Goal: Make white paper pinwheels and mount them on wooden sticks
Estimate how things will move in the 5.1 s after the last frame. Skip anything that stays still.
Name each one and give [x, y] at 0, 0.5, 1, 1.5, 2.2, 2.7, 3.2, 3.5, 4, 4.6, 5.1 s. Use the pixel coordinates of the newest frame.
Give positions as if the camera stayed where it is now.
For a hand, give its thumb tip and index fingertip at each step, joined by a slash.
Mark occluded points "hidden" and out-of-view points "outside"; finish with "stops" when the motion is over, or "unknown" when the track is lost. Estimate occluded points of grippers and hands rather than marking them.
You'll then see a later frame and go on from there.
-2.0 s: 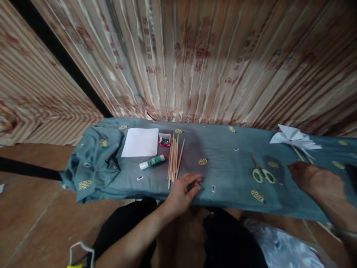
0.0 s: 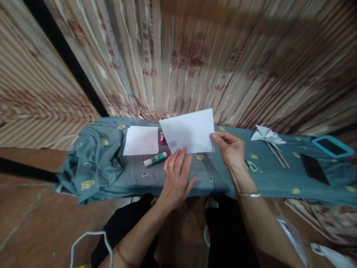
white square paper sheet: [189, 132] [208, 166] [211, 164] [209, 164] [209, 162] [207, 163] stops
left hand: [196, 175]/[192, 154] [195, 171]/[202, 164] [203, 170]/[203, 164] [199, 166]/[198, 158] [210, 174]/[214, 165] [213, 186]/[214, 169] [212, 187]/[213, 170] [213, 187]/[212, 170] [214, 188]/[212, 171] [213, 188]/[212, 171] [199, 192]/[203, 174]
right hand: [210, 136]/[210, 136] [222, 179]/[218, 178] [224, 171]/[220, 169] [220, 165]/[218, 168] [218, 163]/[218, 165] [217, 163]/[217, 164] [216, 162]/[216, 164] [216, 162]/[216, 164] [215, 169]/[221, 157] [231, 177]/[225, 165] [223, 182]/[214, 173]

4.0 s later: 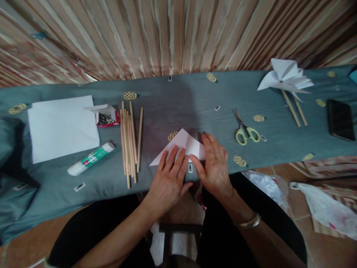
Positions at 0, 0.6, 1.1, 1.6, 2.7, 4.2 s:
white square paper sheet: [183, 146] [184, 148] [183, 150] [184, 154] [182, 144] [194, 159]
left hand: [192, 181]/[189, 158] [191, 181]/[189, 158] [172, 188]/[175, 165] [162, 197]/[163, 176] [172, 153]/[175, 145] [156, 166]/[175, 161]
right hand: [193, 157]/[202, 136] [216, 165]/[208, 148] [204, 172]/[192, 160] [208, 164]/[201, 149] [203, 152]/[199, 143] [219, 165]/[208, 160]

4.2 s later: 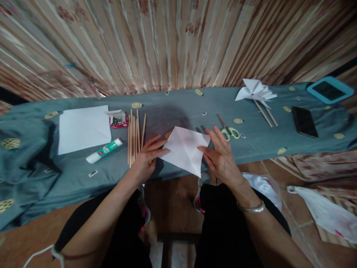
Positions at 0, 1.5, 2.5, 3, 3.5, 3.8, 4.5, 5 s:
white square paper sheet: [186, 150] [185, 143] [183, 143] [184, 142] [178, 143] stops
left hand: [156, 156]/[171, 152] [175, 153]/[179, 140] [187, 164]/[187, 148] [187, 165]/[188, 149] [187, 166]/[187, 149] [187, 166]/[188, 150] [184, 170]/[182, 150] [177, 172]/[175, 151]
right hand: [205, 153]/[197, 151] [198, 149]/[197, 145] [198, 148]/[196, 147] [197, 145]/[192, 137] [190, 144]/[184, 134] [188, 145]/[182, 136] [189, 147]/[183, 136] [178, 154]/[183, 137]

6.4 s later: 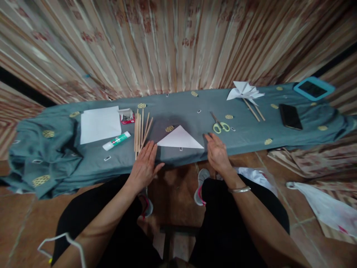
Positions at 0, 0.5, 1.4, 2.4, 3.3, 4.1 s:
white square paper sheet: [180, 138] [178, 137] [175, 140] [160, 142] [174, 135] [152, 114]
green-handled scissors: [218, 124] [218, 124] [218, 124] [218, 124] [218, 124] [207, 121]
left hand: [163, 162]/[158, 144] [161, 152]/[156, 137] [160, 157]/[160, 145] [153, 134]/[154, 129] [163, 128]/[161, 127] [141, 118]/[138, 115]
right hand: [209, 144]/[205, 135] [187, 145]/[190, 134] [187, 145]/[186, 138] [178, 147]/[175, 139] [217, 124]/[217, 121] [205, 125]/[206, 124]

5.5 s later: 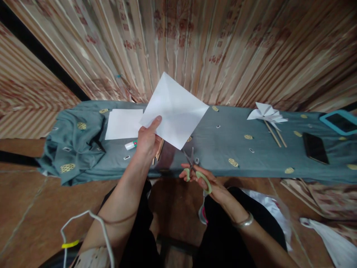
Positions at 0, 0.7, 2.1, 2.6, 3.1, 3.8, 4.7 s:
white square paper sheet: [174, 111] [182, 113] [183, 117] [182, 116] [181, 116] [186, 121] [189, 123]
green-handled scissors: [194, 170] [191, 163] [191, 163] [191, 162] [192, 162] [193, 160] [197, 160]
left hand: [163, 116]/[159, 112] [172, 119]/[168, 115] [172, 120]/[168, 117] [172, 120]/[168, 116] [171, 120]/[167, 116] [176, 124]/[172, 121] [180, 127]/[175, 124]
right hand: [197, 180]/[182, 166] [191, 172]/[180, 159] [189, 175]/[181, 159] [186, 173]/[181, 160] [186, 172]/[183, 161] [187, 169]/[184, 159] [190, 167]/[189, 161]

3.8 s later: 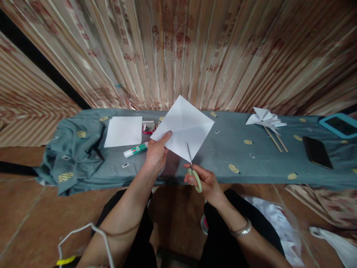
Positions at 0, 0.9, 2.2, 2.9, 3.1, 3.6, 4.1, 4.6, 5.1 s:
white square paper sheet: [184, 128] [187, 130] [191, 135] [191, 135] [191, 135] [174, 127] [196, 166] [205, 139] [180, 130]
green-handled scissors: [192, 168] [195, 168] [197, 167] [197, 167] [198, 168] [204, 181] [226, 160] [229, 150] [211, 163]
left hand: [174, 132]/[170, 128] [178, 135]/[174, 131] [183, 138]/[178, 134] [182, 138]/[178, 134] [183, 138]/[178, 133] [166, 132]/[161, 128] [190, 157]/[185, 154] [208, 164]/[203, 155] [184, 144]/[179, 145]
right hand: [186, 177]/[183, 167] [189, 176]/[189, 169] [192, 174]/[190, 172] [192, 173]/[193, 174] [192, 173]/[194, 175] [202, 190]/[195, 180] [215, 171]/[216, 159] [215, 152]/[218, 147] [203, 167]/[200, 160]

